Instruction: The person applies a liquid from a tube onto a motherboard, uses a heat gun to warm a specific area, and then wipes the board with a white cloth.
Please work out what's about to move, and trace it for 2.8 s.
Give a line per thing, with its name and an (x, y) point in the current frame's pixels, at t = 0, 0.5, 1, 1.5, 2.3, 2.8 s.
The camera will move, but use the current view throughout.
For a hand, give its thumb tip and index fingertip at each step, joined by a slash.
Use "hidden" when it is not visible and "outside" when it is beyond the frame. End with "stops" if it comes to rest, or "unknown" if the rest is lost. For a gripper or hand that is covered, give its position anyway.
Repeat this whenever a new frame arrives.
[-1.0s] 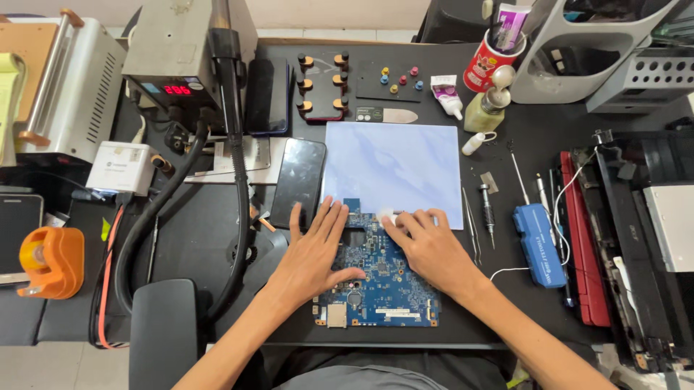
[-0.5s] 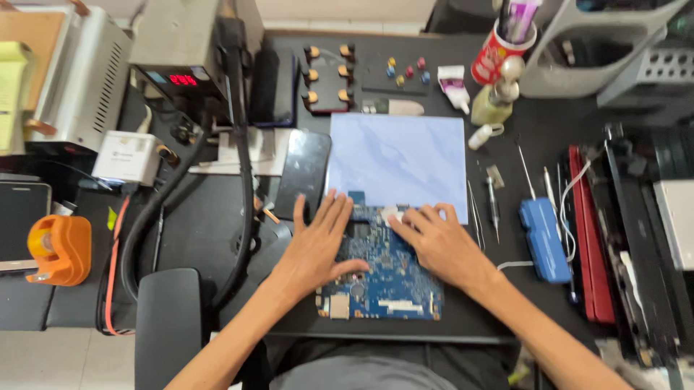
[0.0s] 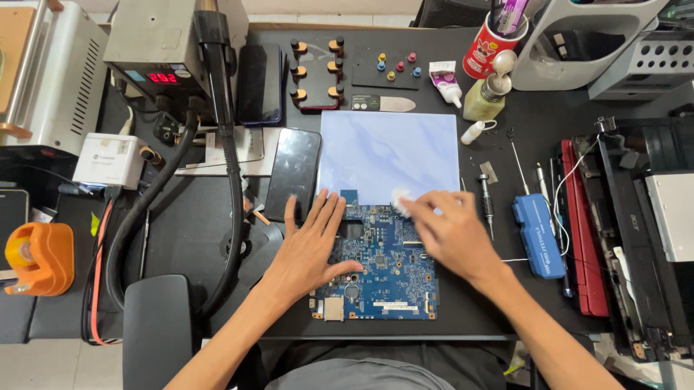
small white cloth: (401, 202) (405, 207) (387, 196) (382, 209) (380, 206) (379, 204)
right hand: (415, 223)/(402, 204) (418, 232)/(405, 213) (397, 223)/(386, 203) (391, 233)/(381, 217) (391, 217)/(386, 204) (383, 217)/(381, 209)

